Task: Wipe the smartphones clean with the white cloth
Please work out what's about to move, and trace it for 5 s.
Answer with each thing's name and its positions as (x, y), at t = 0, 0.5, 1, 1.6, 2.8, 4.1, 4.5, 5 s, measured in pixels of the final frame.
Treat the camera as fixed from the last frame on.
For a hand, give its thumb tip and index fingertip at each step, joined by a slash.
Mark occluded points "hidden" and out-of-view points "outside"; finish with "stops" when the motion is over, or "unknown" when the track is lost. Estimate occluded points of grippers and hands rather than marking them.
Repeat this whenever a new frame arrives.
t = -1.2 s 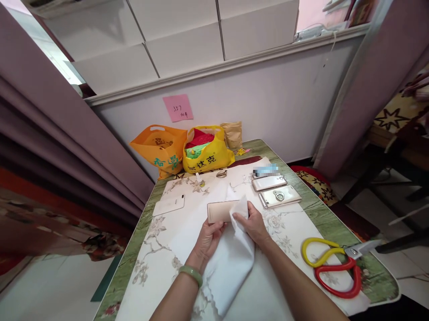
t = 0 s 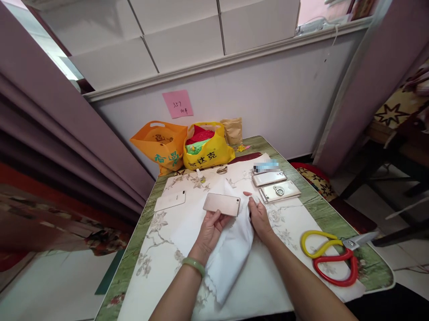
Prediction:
rose-gold smartphone: (222, 204) (219, 202) (223, 206) (224, 206) (224, 209) (231, 210) (237, 208) (238, 206)
left hand: (221, 210)/(218, 200) (220, 210)/(217, 200) (224, 215)/(224, 206) (223, 212)/(223, 205) (216, 208)/(222, 204) (234, 226)/(233, 204) (233, 224)/(230, 209) (232, 221)/(230, 208)
right hand: (250, 198)/(244, 195) (249, 200)/(244, 196) (236, 212)/(239, 204) (244, 204)/(242, 210) unknown

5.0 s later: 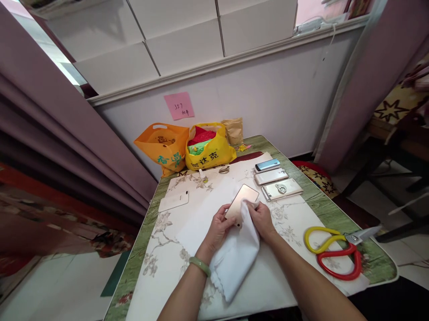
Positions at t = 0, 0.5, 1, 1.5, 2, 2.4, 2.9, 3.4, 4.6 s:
rose-gold smartphone: (241, 204) (234, 206) (232, 208) (233, 206) (232, 206) (232, 207) (230, 206) (228, 211) (231, 207)
white cloth: (236, 251) (235, 247) (235, 248) (235, 249) (235, 250) (235, 249) (235, 248) (242, 244) (235, 256)
left hand: (236, 219)/(233, 207) (226, 210)/(229, 204) (220, 206)/(225, 204) (231, 216)/(228, 203) (227, 213)/(224, 202) (225, 212)/(223, 201) (233, 216)/(232, 205) (222, 211)/(222, 202) (224, 208)/(228, 211)
right hand: (244, 203)/(245, 208) (251, 199)/(253, 213) (251, 200)/(250, 211) (247, 202)/(248, 209) (244, 204)/(249, 210) (246, 203)/(250, 210) (251, 199)/(247, 206) (268, 197)/(255, 196) (230, 231)/(228, 216)

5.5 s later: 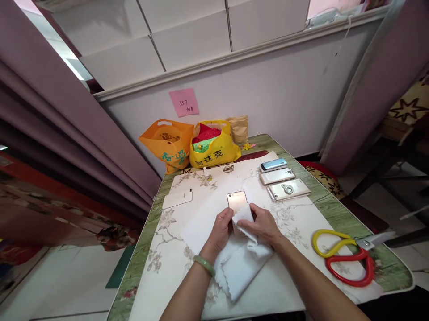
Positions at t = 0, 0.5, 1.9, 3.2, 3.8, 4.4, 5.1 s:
rose-gold smartphone: (239, 205) (241, 205) (247, 207) (248, 210) (246, 208) (246, 209) (237, 211)
white cloth: (241, 253) (242, 254) (246, 251) (249, 250) (249, 246) (246, 250) (237, 250)
left hand: (233, 209)/(239, 211) (235, 211)/(241, 211) (249, 226)/(244, 207) (252, 224)/(241, 203) (247, 224)/(241, 205) (249, 223)/(246, 207) (235, 215)/(237, 207)
right hand: (240, 221)/(249, 219) (240, 216)/(247, 216) (246, 207)/(251, 209) (262, 200)/(253, 206) (249, 204)/(250, 205) (253, 196)/(252, 207) (248, 197)/(251, 206)

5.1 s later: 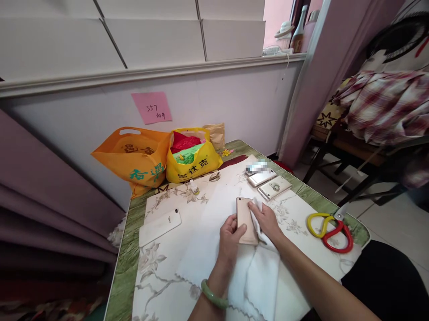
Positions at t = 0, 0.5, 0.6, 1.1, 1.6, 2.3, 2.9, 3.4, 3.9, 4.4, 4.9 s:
rose-gold smartphone: (246, 220) (234, 218) (231, 217) (229, 214) (229, 213) (228, 212) (229, 212) (228, 213) (228, 214) (230, 211) (234, 209)
white cloth: (255, 264) (254, 249) (249, 253) (242, 254) (240, 252) (241, 253) (240, 256) (240, 256) (243, 255) (247, 256) (247, 251)
left hand: (248, 225)/(243, 215) (223, 214)/(229, 211) (220, 213)/(230, 210) (219, 214)/(229, 212) stops
right hand: (251, 202)/(252, 211) (258, 202)/(252, 194) (251, 208)/(244, 198) (227, 237)/(221, 216) (232, 268)/(223, 232) (227, 243)/(222, 220) (227, 243)/(222, 219) (229, 251)/(224, 222) (228, 227)/(227, 206) (245, 214)/(241, 202) (248, 206)/(245, 193)

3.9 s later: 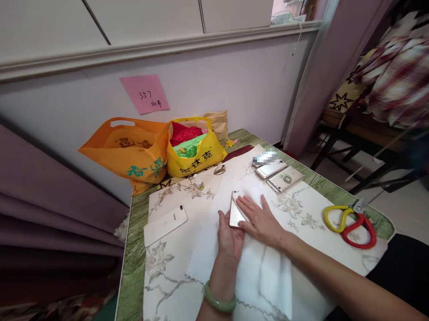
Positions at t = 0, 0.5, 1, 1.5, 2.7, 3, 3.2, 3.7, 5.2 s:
rose-gold smartphone: (237, 210) (239, 206) (244, 205) (241, 209) (243, 206) (239, 217) (235, 225) (237, 213) (231, 237)
white cloth: (256, 254) (260, 254) (261, 251) (261, 246) (260, 246) (259, 251) (260, 251) (264, 246) (253, 253)
left hand: (223, 208)/(235, 205) (243, 215)/(233, 202) (247, 218)/(241, 206) (246, 216)/(241, 205) (244, 215)/(242, 205) (248, 220)/(245, 215) (243, 221)/(242, 215) (239, 216)/(232, 208) (235, 218)/(236, 227)
right hand: (238, 224)/(235, 201) (255, 209)/(250, 196) (259, 201)/(255, 187) (248, 202)/(239, 189) (255, 187)/(249, 181) (245, 219)/(231, 210) (244, 219)/(232, 203) (259, 199)/(254, 186) (245, 252)/(237, 216)

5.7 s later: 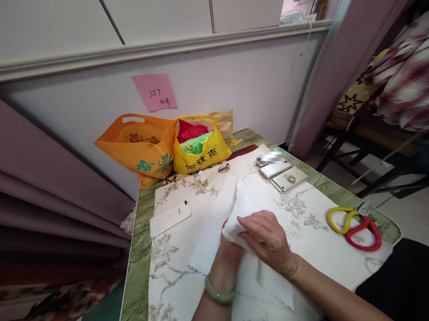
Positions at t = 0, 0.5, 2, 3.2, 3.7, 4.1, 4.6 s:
rose-gold smartphone: (235, 227) (236, 222) (238, 221) hidden (242, 214) (236, 205) (236, 203)
white cloth: (253, 245) (256, 245) (259, 246) (257, 255) (262, 252) (266, 233) (267, 234)
right hand: (246, 232)/(238, 220) (243, 236)/(238, 233) (232, 215)/(233, 192) (248, 233)/(244, 232) (251, 218)/(247, 205) (287, 241)/(287, 233) (302, 285)/(291, 264)

